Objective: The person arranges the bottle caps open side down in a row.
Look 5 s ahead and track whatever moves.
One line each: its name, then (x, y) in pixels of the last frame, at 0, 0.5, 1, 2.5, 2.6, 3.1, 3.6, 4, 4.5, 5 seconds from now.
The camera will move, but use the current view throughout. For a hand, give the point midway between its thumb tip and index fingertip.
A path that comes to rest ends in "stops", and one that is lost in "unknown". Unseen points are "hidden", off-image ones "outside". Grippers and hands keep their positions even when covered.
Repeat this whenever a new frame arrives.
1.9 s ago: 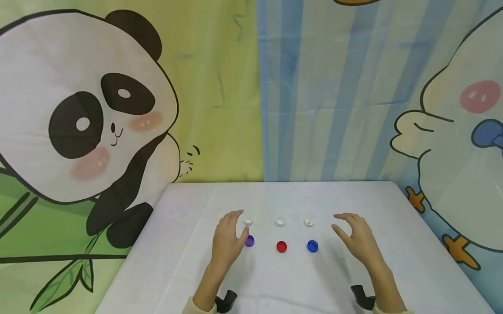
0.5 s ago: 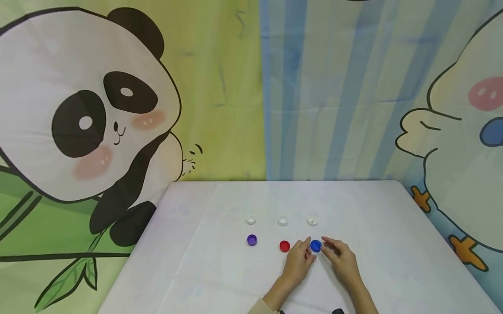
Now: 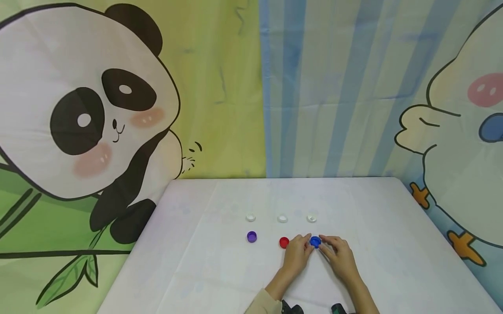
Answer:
blue bottle cap: (315, 242) (315, 242) (315, 243) (308, 227) (308, 227) (303, 231) (303, 232) (301, 232) (299, 234) (298, 236)
left hand: (312, 242) (312, 243) (313, 244) (304, 228) (304, 229) (298, 233) (299, 233) (290, 229) (292, 235) (293, 237)
right hand: (319, 242) (318, 243) (318, 244) (311, 230) (311, 231) (306, 235) (305, 236) (303, 236) (301, 238) (302, 240)

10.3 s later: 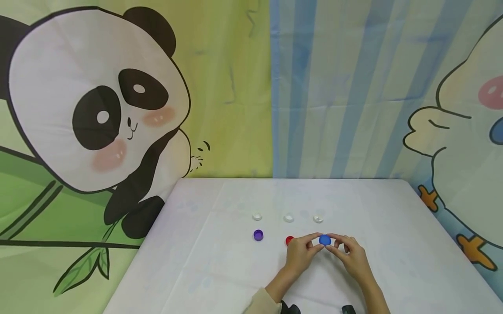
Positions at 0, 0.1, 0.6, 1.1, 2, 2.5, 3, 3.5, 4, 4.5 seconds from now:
left hand: (322, 241) (322, 241) (321, 244) (321, 245) (321, 245) (298, 228) (285, 236) (286, 241) stops
right hand: (328, 243) (327, 243) (325, 246) (326, 246) (328, 247) (312, 241) (294, 241) stops

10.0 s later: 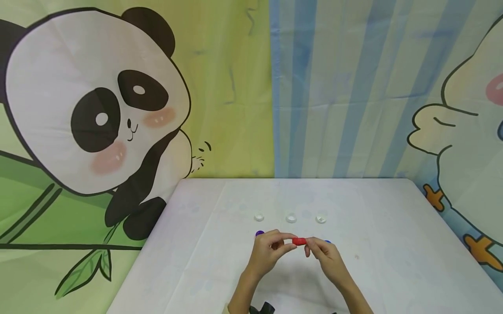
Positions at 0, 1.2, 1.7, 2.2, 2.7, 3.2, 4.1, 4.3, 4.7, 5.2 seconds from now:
left hand: (294, 244) (297, 246) (297, 245) (296, 244) (292, 238) (289, 239) (289, 245) (289, 244) (288, 245) (280, 245)
right hand: (306, 248) (304, 246) (303, 247) (302, 246) (296, 240) (294, 240) (293, 245) (293, 245) (293, 245) (293, 240)

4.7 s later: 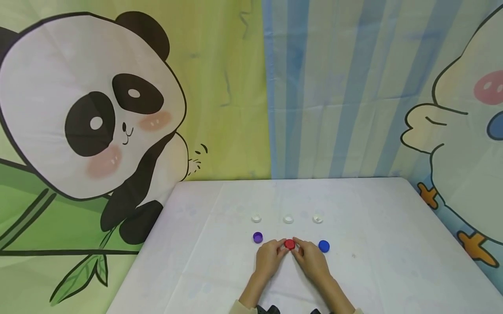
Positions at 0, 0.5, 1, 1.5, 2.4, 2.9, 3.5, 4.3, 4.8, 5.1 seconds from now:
purple bottle cap: (258, 237) (258, 237) (258, 237) (258, 237) (257, 237) (258, 236) (260, 234) (273, 227) (285, 230) (287, 234)
left hand: (285, 245) (278, 246) (258, 230) (251, 233) (252, 238) (252, 238) (254, 235) (269, 230) (280, 232) (282, 235)
right hand: (291, 245) (290, 241) (278, 235) (264, 234) (258, 238) (257, 238) (259, 235) (273, 230) (285, 234) (288, 238)

